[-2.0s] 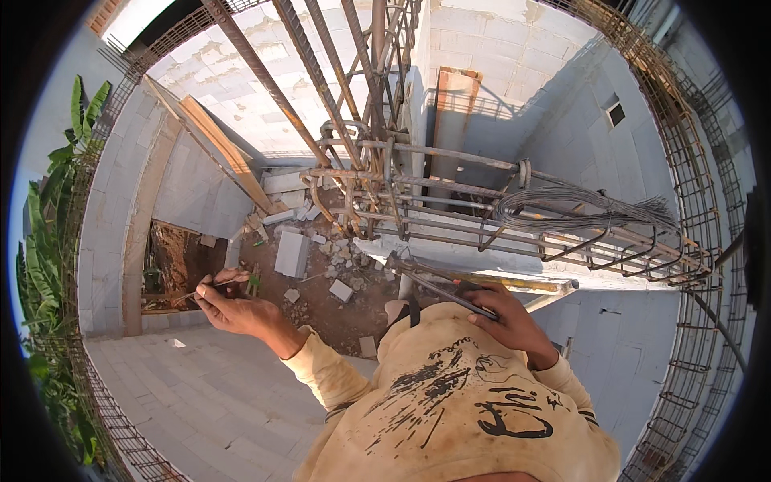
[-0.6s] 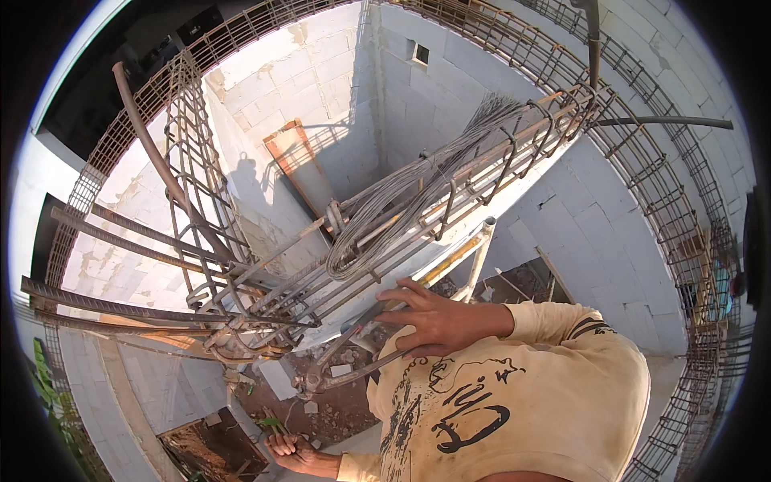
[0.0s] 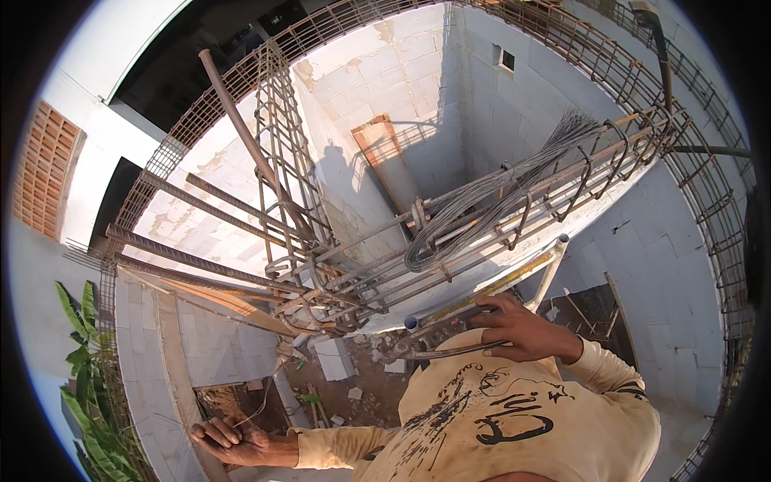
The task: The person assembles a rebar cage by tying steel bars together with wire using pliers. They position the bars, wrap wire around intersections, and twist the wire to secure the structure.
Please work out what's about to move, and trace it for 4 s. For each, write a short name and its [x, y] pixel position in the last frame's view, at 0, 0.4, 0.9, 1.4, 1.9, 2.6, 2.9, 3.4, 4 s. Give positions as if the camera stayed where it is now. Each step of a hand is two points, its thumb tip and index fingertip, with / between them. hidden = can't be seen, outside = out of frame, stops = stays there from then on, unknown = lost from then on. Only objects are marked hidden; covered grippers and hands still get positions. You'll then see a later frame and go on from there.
steel tying pliers: [440, 346] [676, 187] [676, 104] [635, 123] [618, 149] stops
short piece of tie wire: [247, 416] [256, 411] hidden hidden hidden hidden [407, 327] [481, 298] [558, 260]
left hand: [195, 438]/[202, 433] [206, 429]/[213, 425] [204, 406]/[218, 409] [214, 389]/[226, 386] [222, 341]/[236, 338] [341, 314]/[352, 312] [391, 293]/[399, 290] [447, 319]/[434, 286] [191, 237]/[206, 233]
right hand: [487, 356]/[481, 345] [648, 264]/[636, 256] [651, 163]/[642, 158] [627, 177]/[620, 167] [607, 207]/[610, 203] [413, 347]/[396, 314] [418, 347]/[404, 317] [432, 326]/[440, 319] [487, 252]/[486, 249]

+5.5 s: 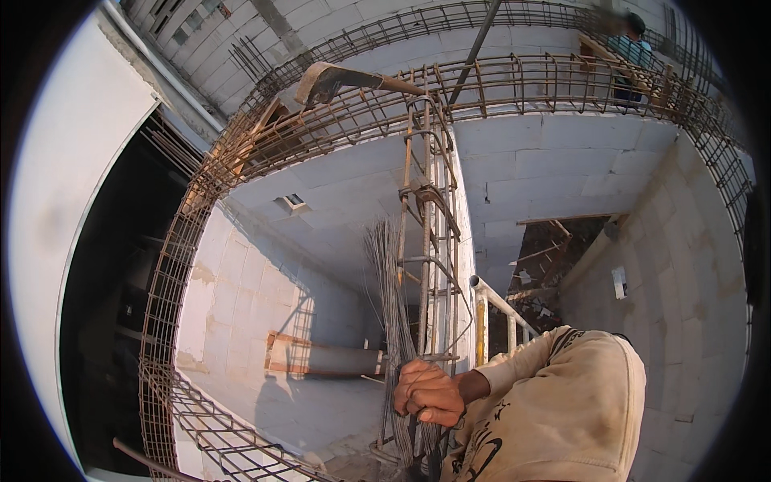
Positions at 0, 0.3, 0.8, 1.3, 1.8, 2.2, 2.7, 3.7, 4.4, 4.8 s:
short piece of tie wire: [465, 323] [466, 320] [464, 320] [485, 326] [462, 332] [478, 352] [464, 346] [460, 337] [460, 317] [464, 300]
brown metal pipe: [145, 462] [166, 472] outside outside outside outside outside outside hidden hidden
right hand: [424, 415]/[419, 412] [418, 415]/[420, 413] [421, 415]/[421, 411] [451, 395]/[451, 381] [465, 402]/[464, 371] [480, 391]/[479, 374] [471, 395]/[471, 372] [466, 399]/[467, 369] [443, 385]/[445, 374] [422, 385]/[425, 380]

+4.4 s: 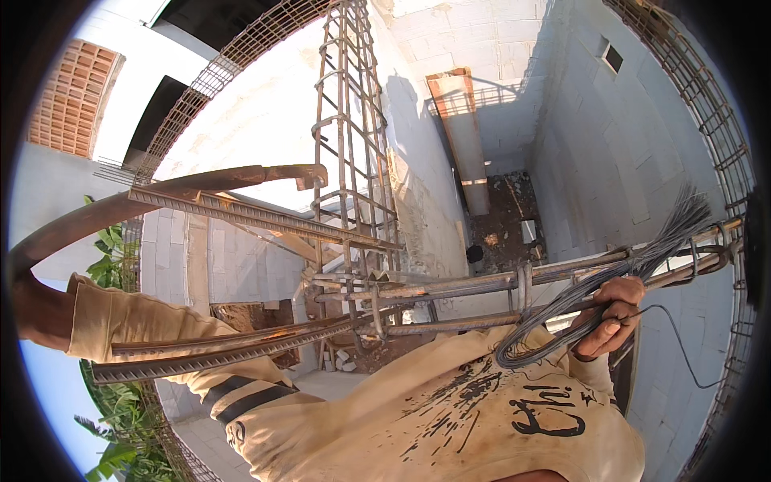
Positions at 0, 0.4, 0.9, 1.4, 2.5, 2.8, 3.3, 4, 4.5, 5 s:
short piece of tie wire: [675, 331] [681, 328] hidden hidden hidden hidden [402, 390] hidden hidden hidden
brown metal pipe: hidden hidden hidden [303, 408] outside [335, 475] [371, 429] [382, 418] [413, 389] hidden
right hand: [610, 325]/[603, 313] [601, 297]/[590, 290] [612, 278]/[599, 266] [626, 261]/[612, 247] [422, 378]/[427, 365] [435, 398]/[432, 377] [442, 399]/[447, 381] [456, 393]/[450, 378] [462, 382]/[463, 371] [437, 386]/[443, 372]

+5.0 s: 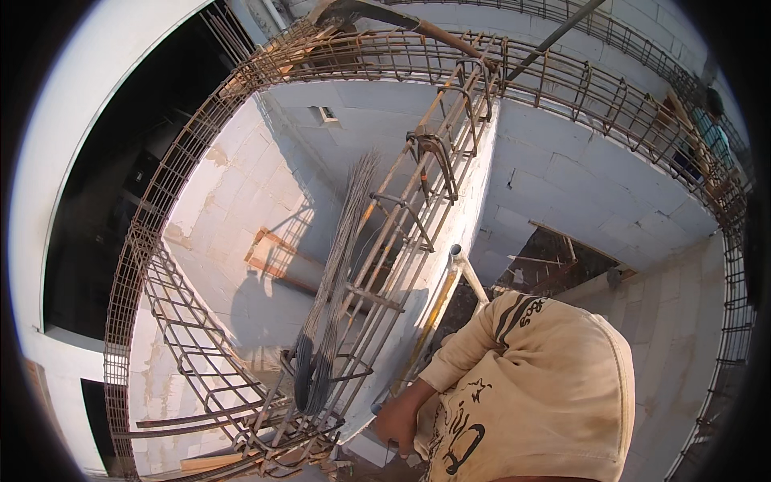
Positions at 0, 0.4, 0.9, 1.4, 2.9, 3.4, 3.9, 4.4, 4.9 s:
short piece of tie wire: hidden hidden hidden hidden [363, 463] [366, 459] [369, 463] [355, 472] outside
left hand: [382, 409]/[391, 416] [389, 413]/[396, 420] [417, 428]/[422, 433] [436, 429]/[438, 433] [479, 457]/[471, 446] [445, 437]/[446, 430] [410, 466]/[409, 460] outside outside
right hand: [408, 452]/[406, 440] [406, 462]/[413, 444] [413, 468]/[418, 452] [389, 465]/[395, 456] [390, 448]/[394, 440] [388, 441]/[390, 435] [384, 443]/[387, 437] [391, 443]/[399, 429] [377, 473]/[366, 467]

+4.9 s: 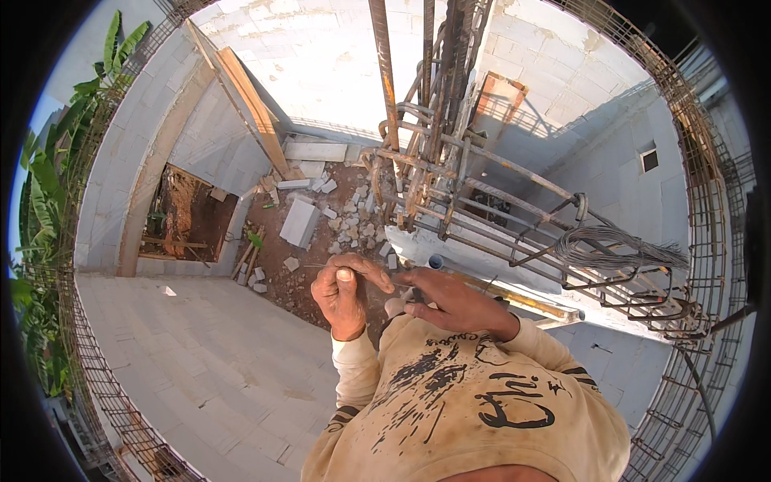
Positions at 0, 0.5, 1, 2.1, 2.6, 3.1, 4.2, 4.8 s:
short piece of tie wire: [383, 272] [391, 286] [514, 255] outside outside [626, 441] [663, 361] hidden
dark grey metal pipe: [700, 388] [700, 388] [700, 388] [700, 388] [700, 388] [700, 388] [700, 388] [703, 407]
rusty rebar bender with blue head: [729, 319] [729, 319] [729, 319] [729, 319] [729, 319] [729, 319] [729, 319] [740, 284]
left hand: [340, 271]/[361, 266] [383, 245]/[392, 245] [441, 236]/[437, 218] [633, 314]/[653, 296] [634, 305]/[656, 282] [636, 290]/[647, 267] [668, 309]/[666, 295] [738, 311]/[734, 306]
right hand: [408, 304]/[401, 284] [406, 312]/[389, 305] [536, 319]/[507, 294] outside outside/[596, 477] [630, 423]/[633, 416] [694, 363]/[695, 359] unknown

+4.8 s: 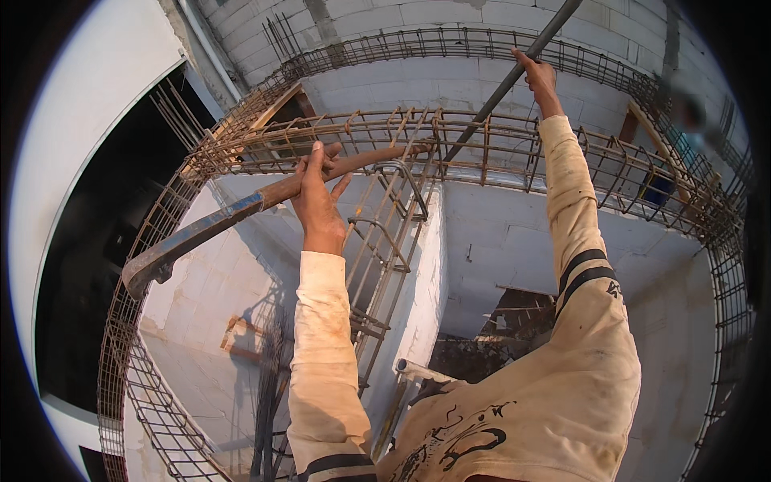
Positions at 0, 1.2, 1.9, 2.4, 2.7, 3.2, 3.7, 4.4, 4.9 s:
dark grey metal pipe: [508, 82] [539, 53] [633, 327] [581, 455] [567, 436] [556, 398] hidden hidden hidden
rusty rebar bender with blue head: [265, 196] [176, 112] [341, 133] [372, 152] [355, 130] [338, 131] [307, 136] [232, 155] [220, 106]
left hand: [322, 146]/[323, 158] [203, 77]/[220, 91] [227, 85]/[222, 117] [290, 141]/[282, 166] [277, 151]/[269, 174] [245, 167]/[240, 188] [198, 194]/[197, 212] [54, 162]/[72, 171] unknown
right hand: [515, 55]/[525, 67] outside [635, 314]/[627, 323] [586, 440]/[577, 445] [567, 427]/[561, 433] [555, 384]/[551, 392] [565, 365]/[573, 370] [521, 375]/[526, 380] [516, 385]/[521, 389]

